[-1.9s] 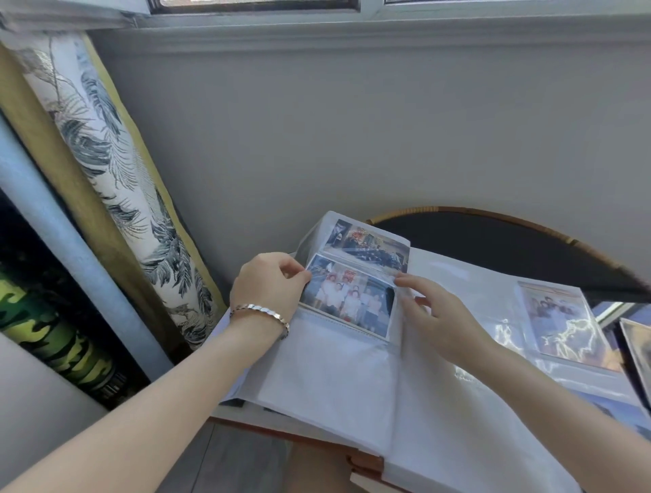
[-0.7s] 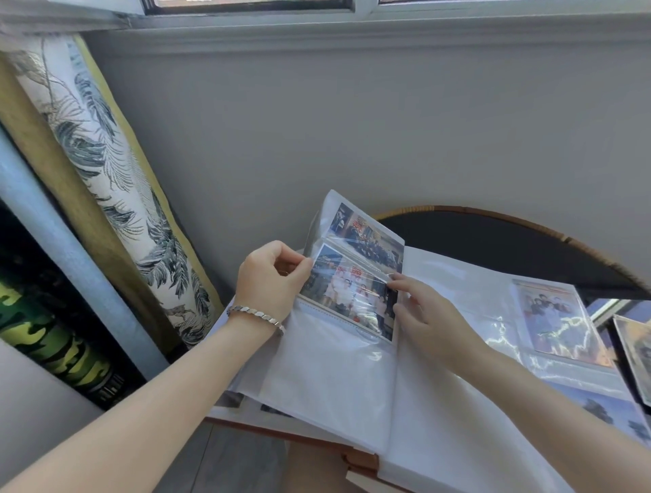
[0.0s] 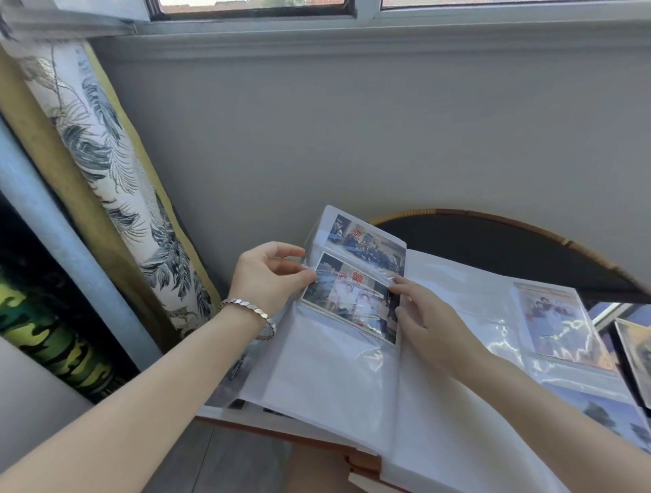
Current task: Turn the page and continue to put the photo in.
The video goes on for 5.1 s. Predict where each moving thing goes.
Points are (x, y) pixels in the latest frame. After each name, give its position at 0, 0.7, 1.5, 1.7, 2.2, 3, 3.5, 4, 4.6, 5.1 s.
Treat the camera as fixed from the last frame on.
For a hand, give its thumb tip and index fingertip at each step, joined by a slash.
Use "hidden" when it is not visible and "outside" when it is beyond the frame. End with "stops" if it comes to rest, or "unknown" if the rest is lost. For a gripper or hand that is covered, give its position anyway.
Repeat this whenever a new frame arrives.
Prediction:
photo of people in white shirts: (352, 298) (350, 310) stops
large group photo in dark clothes: (639, 356) (639, 356) outside outside (494, 332) (528, 300) (275, 304) (226, 331) (239, 359) (242, 383)
album page with plastic sleeves: (334, 341) (318, 342) (307, 330) stops
left hand: (318, 271)/(309, 255) (307, 294)/(312, 295) (514, 338)/(537, 346) (504, 331)/(524, 336) (426, 294)/(413, 268) (426, 266)/(425, 291) (232, 283)/(225, 268) (185, 313)/(181, 301) (207, 335)/(205, 327) (225, 358)/(226, 352)
right hand: (397, 305)/(384, 283) (392, 305)/(377, 282) outside outside (503, 352)/(483, 350) (553, 267)/(554, 258) (330, 308)/(325, 282) (312, 348)/(304, 319) (312, 347)/(305, 318) (314, 341)/(304, 317)

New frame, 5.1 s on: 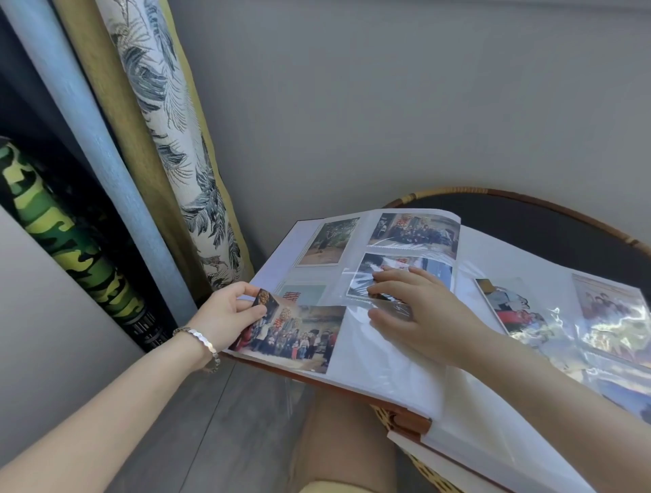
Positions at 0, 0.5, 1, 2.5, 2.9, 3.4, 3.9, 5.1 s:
large group photo in dark clothes: (290, 331) (349, 343) (358, 335) (355, 335) (353, 328) (355, 331) (358, 331) (380, 338)
album page with plastic sleeves: (348, 297) (348, 297) (348, 297) (351, 293) (362, 288) (357, 293) stops
left hand: (267, 307)/(269, 301) (307, 296)/(316, 314) (330, 332)/(316, 276) (319, 319)/(315, 309) (304, 330)/(312, 284) (274, 305)/(282, 278) (271, 299)/(287, 283) (274, 298)/(277, 280)
right hand: (365, 301)/(354, 277) (357, 298)/(349, 276) (313, 270)/(296, 266) (315, 299)/(297, 281) (317, 282)/(303, 268) (305, 281)/(295, 288) (308, 276)/(297, 285) (330, 301)/(317, 301)

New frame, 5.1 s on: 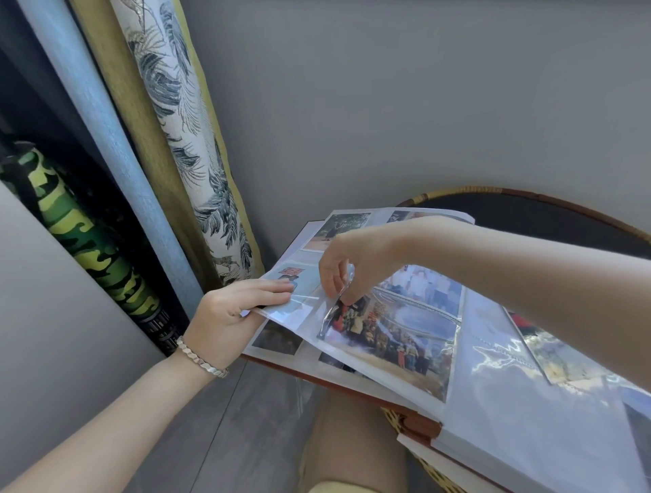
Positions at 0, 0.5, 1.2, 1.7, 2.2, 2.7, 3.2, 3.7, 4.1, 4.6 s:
large group photo in dark clothes: (389, 341) (391, 340) (390, 340) (391, 341) (390, 342) (395, 347) (392, 326) stops
group photo with woman in red dress: (554, 354) (554, 354) (554, 354) (554, 354) (554, 354) (554, 354) (554, 354) (577, 344) outside outside
album page with plastic sleeves: (368, 295) (368, 294) (368, 292) (368, 292) (369, 293) (368, 295) (361, 280) stops
right hand: (340, 302)/(326, 302) (336, 323)/(317, 310) (332, 301)/(326, 306) (312, 316)/(328, 329) (311, 307)/(322, 323) (320, 313)/(329, 320) (505, 276)/(492, 277) (531, 361)/(566, 312) outside outside

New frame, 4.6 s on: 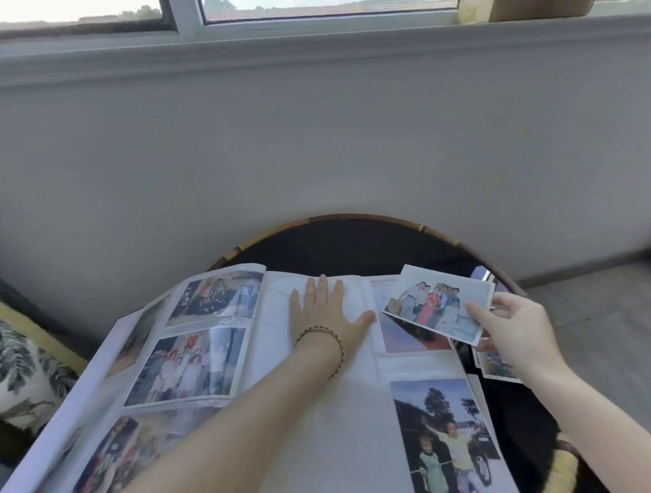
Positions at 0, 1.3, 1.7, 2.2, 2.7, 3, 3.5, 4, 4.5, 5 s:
group photo with woman in red dress: (439, 305) (400, 302) (388, 307) (340, 302) (317, 304) (318, 304) (319, 304) (316, 303) (308, 303) (306, 304)
left hand: (370, 308)/(338, 275) (340, 297)/(336, 271) (345, 300)/(342, 277) (323, 336)/(303, 279) (307, 331)/(276, 270) (309, 333)/(276, 270) (310, 334)/(275, 270) stops
right hand: (466, 301)/(464, 296) (423, 296)/(420, 285) (409, 299)/(407, 296) (379, 292)/(384, 302) (357, 300)/(355, 299) (358, 296)/(365, 301) (348, 299)/(358, 294) (354, 297)/(357, 296) (355, 292)/(355, 292) (357, 294)/(358, 289)

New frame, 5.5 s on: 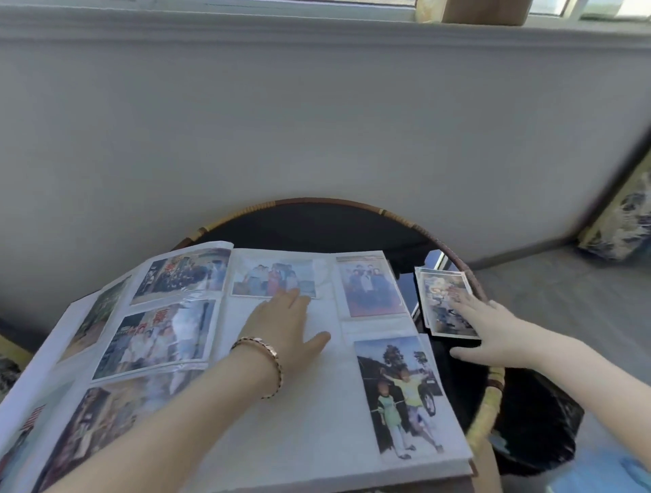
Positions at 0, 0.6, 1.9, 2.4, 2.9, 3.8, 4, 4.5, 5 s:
family photo with red banners: (448, 302) (460, 290) (318, 331) (305, 334) (289, 335) (276, 337) stops
family photo with red wedding symbol: hidden hidden (447, 308) (447, 308) (447, 308) (447, 308) (448, 307) (449, 304) (452, 330)
left hand: (326, 322)/(308, 285) (340, 329)/(307, 286) (290, 371)/(268, 294) (285, 379)/(255, 288) (287, 379)/(253, 287) (285, 377)/(259, 298) (284, 372)/(263, 302) (349, 392)/(310, 315) (341, 388)/(312, 318)
right hand: (444, 344)/(444, 290) (481, 303)/(460, 295) (342, 328)/(338, 304) (344, 324)/(345, 315) (331, 316)/(330, 321) (335, 314)/(335, 316) (404, 299)/(400, 285) (461, 332)/(440, 310) (469, 333)/(444, 313)

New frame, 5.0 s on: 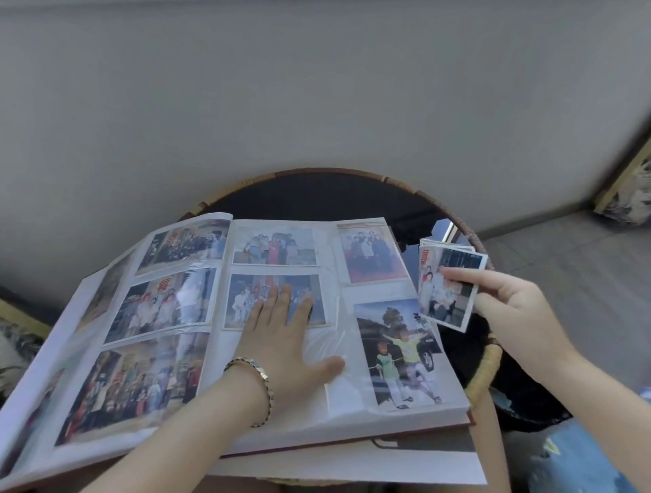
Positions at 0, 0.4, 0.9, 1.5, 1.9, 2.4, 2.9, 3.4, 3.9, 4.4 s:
family photo with red wedding symbol: (449, 287) (413, 310) (397, 360) (375, 375) (340, 373) (278, 381) stops
left hand: (341, 348)/(311, 283) (335, 342)/(315, 284) (337, 342)/(314, 286) (257, 310)/(273, 292) (250, 306)/(273, 291) (247, 307)/(272, 290) (245, 306)/(272, 289) (247, 305)/(272, 289) (258, 313)/(272, 291) (275, 310)/(282, 293)
right hand: (467, 291)/(441, 272) (436, 317)/(428, 303) (420, 357)/(410, 352) (394, 366)/(382, 357) (374, 339)/(371, 311) (336, 363)/(330, 349) (335, 337)/(341, 336) (314, 339)/(309, 312) (363, 325)/(376, 302) (402, 286)/(401, 277)

